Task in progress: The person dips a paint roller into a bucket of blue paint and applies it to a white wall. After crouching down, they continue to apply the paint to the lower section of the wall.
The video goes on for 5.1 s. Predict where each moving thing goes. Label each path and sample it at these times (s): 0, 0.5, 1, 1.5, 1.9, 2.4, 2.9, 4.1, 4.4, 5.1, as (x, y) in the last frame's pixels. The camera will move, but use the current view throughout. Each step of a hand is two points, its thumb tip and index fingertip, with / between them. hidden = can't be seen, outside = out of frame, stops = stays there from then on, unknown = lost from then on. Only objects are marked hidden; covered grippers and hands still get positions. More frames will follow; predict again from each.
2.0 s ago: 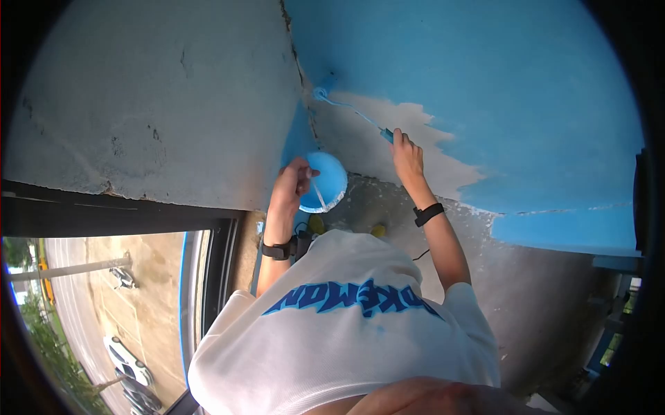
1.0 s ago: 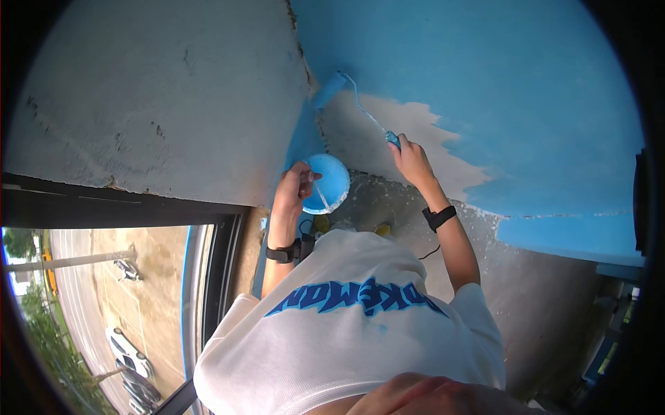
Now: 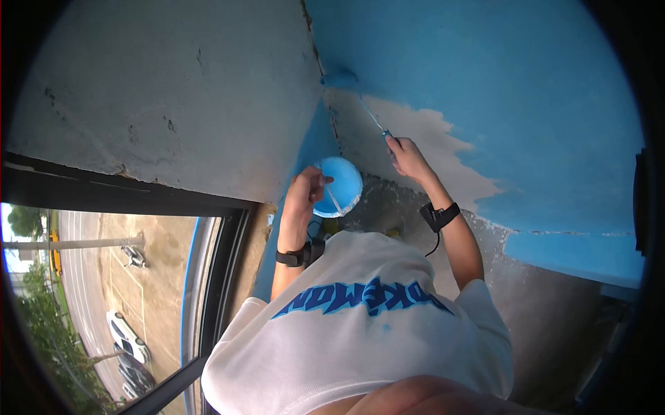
small blue paint bucket: (335, 188) (331, 187) (326, 185) (326, 183) (326, 185) (332, 186) (340, 186) (338, 184) (341, 188) (354, 187)
paint roller with blue handle: (368, 110) (383, 118) (388, 112) (384, 111) (400, 122) (370, 93) (460, 154) (374, 206) (366, 201) (376, 203)
left hand: (318, 172)/(320, 182) (315, 168)/(318, 179) (316, 167)/(319, 177) (317, 162)/(320, 173) (315, 165)/(318, 176) (317, 165)/(318, 176) (325, 162)/(323, 172) (332, 163)/(337, 177) (344, 175)/(346, 189) (356, 165)/(348, 177)
right hand: (391, 137)/(396, 158) (400, 160)/(409, 167) (404, 148)/(411, 152) (395, 144)/(404, 148) (408, 159)/(416, 165) (384, 131)/(390, 138) (468, 187)/(473, 192) (395, 237)/(403, 251) (378, 220)/(389, 232) (386, 229)/(391, 241)

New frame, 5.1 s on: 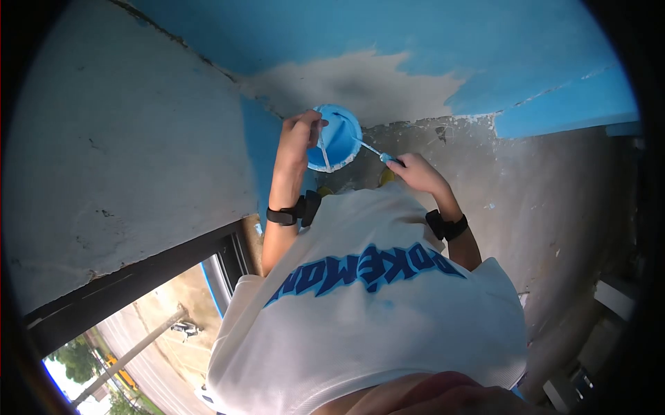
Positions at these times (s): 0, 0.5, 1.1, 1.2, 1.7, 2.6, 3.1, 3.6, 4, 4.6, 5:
small blue paint bucket: (330, 138) (321, 147) stops
paint roller with blue handle: (364, 144) (363, 151) (371, 140) (371, 139) (381, 135) (390, 126) (395, 119) (361, 139) (372, 135) (364, 143) (363, 145)
left hand: (318, 114)/(319, 131) (308, 126)/(308, 136) (307, 121)/(305, 131) stops
right hand: (390, 163)/(401, 173) (391, 186)/(398, 189) (400, 187)/(408, 183) (400, 188)/(409, 183) (407, 191)/(417, 184) (412, 189)/(425, 181) (414, 186)/(428, 178) (392, 177)/(401, 173) (398, 180)/(408, 175) (389, 182)/(398, 178) (389, 182)/(397, 180)

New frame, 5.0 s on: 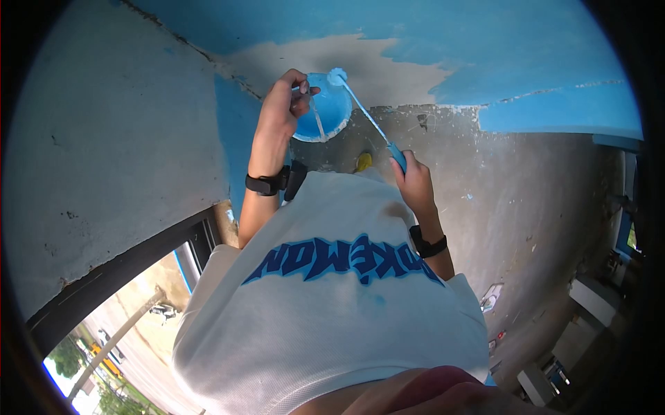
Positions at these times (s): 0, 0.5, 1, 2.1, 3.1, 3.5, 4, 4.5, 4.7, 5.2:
small blue paint bucket: (320, 108) (319, 105) (319, 104) (318, 105) (307, 100) (305, 103) (305, 106) (298, 104) (299, 104) (306, 113)
paint roller with blue handle: (367, 115) (367, 117) (366, 116) (364, 116) (364, 106) (360, 108) (351, 84) (348, 89) (337, 60) (381, 43)
left hand: (304, 76)/(300, 90) (304, 74)/(299, 89) (304, 71)/(299, 87) (303, 72)/(298, 86) (285, 70)/(285, 85) (281, 74)/(283, 89) (277, 83)/(280, 93) (270, 79)/(273, 89) (272, 79)/(274, 89) (280, 88)/(282, 98)
right hand: (395, 161)/(404, 159) (393, 159)/(402, 161) (390, 160)/(398, 162) (389, 160)/(398, 162) (401, 142)/(410, 143) (402, 138)/(413, 141) (395, 116)/(406, 118) (395, 118)/(407, 119) (380, 83)/(393, 81) (413, 72)/(423, 72)

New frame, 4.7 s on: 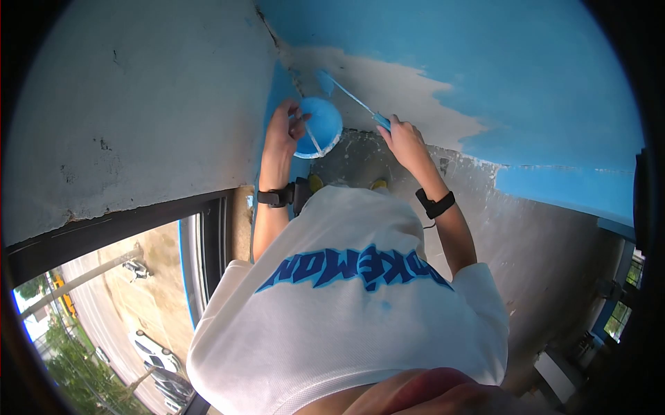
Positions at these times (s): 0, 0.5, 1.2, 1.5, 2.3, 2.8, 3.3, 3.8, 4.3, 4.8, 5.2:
small blue paint bucket: (313, 128) (316, 135) (329, 127) (323, 132) (318, 134) (333, 129) (320, 131) (311, 134) (318, 131) stops
paint roller with blue handle: (354, 99) (398, 90) (441, 116) (408, 99) (387, 90) (461, 117) (391, 85) (320, 58) (414, 85) (338, 68) (359, 75)
left hand: (297, 101)/(297, 110) (302, 109)/(301, 119) (305, 108)/(305, 116) (302, 110)/(303, 118) (301, 114)/(301, 122) (308, 109)/(305, 119) (304, 117)/(303, 125) (303, 119)/(302, 126) (306, 118)/(305, 126) (303, 108)/(302, 119) (302, 113)/(302, 122)
right hand: (383, 127)/(395, 127) (418, 122)/(427, 124) (450, 146)/(456, 150) (423, 128)/(431, 130) (401, 117)/(409, 119) (461, 149)/(465, 155) (411, 115)/(418, 118) (346, 79)/(357, 79) (431, 119)/(439, 124) (362, 91)/(371, 91) (381, 100)/(391, 103)

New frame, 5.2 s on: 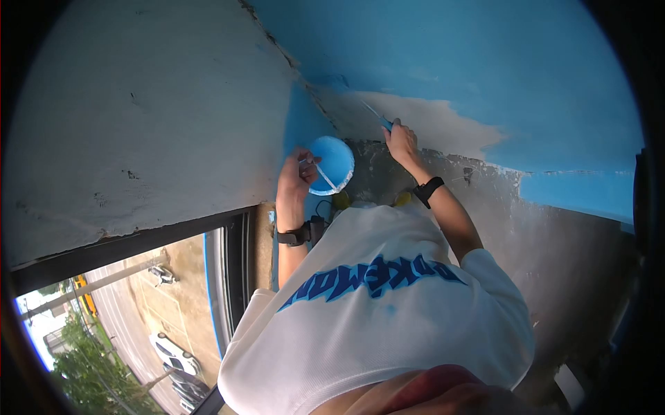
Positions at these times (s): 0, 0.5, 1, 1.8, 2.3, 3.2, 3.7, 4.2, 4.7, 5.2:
small blue paint bucket: (326, 166) (327, 168) (326, 167) (323, 167) (327, 168) (341, 174) (338, 170) (329, 166) stops
paint roller with blue handle: (365, 105) (403, 122) (385, 111) (380, 114) (396, 122) (475, 135) (491, 140) (450, 127) (469, 127) (473, 127)
right hand: (387, 129)/(397, 131) (409, 153)/(413, 163) (398, 119)/(401, 126) (398, 121)/(400, 127) (406, 146)/(411, 154) (486, 166)/(491, 171) (499, 165)/(494, 177) (456, 132)/(458, 136) (477, 142)/(474, 150) (490, 145)/(486, 155)

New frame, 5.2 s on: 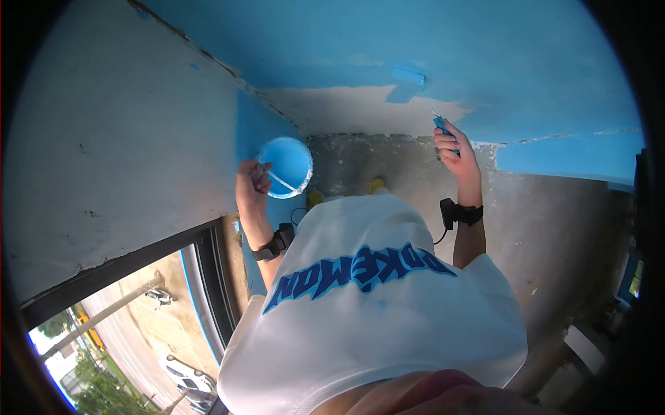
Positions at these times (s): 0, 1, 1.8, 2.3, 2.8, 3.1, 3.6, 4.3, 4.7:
small blue paint bucket: (284, 167) (284, 171) (272, 176) (267, 182) (273, 180) (280, 170) (270, 178) (273, 178) (270, 184)
paint roller with blue handle: (429, 105) (412, 102) (384, 107) (368, 112) (375, 97) (391, 92) (340, 108) (338, 93) (326, 102)
right hand: (450, 120)/(447, 131) (431, 125)/(426, 138) (404, 120)/(401, 130) (383, 113)/(382, 120) (402, 106)/(400, 115) (417, 108)/(414, 118) (357, 106)/(357, 111) (360, 92)/(361, 97) (335, 99)/(339, 102)

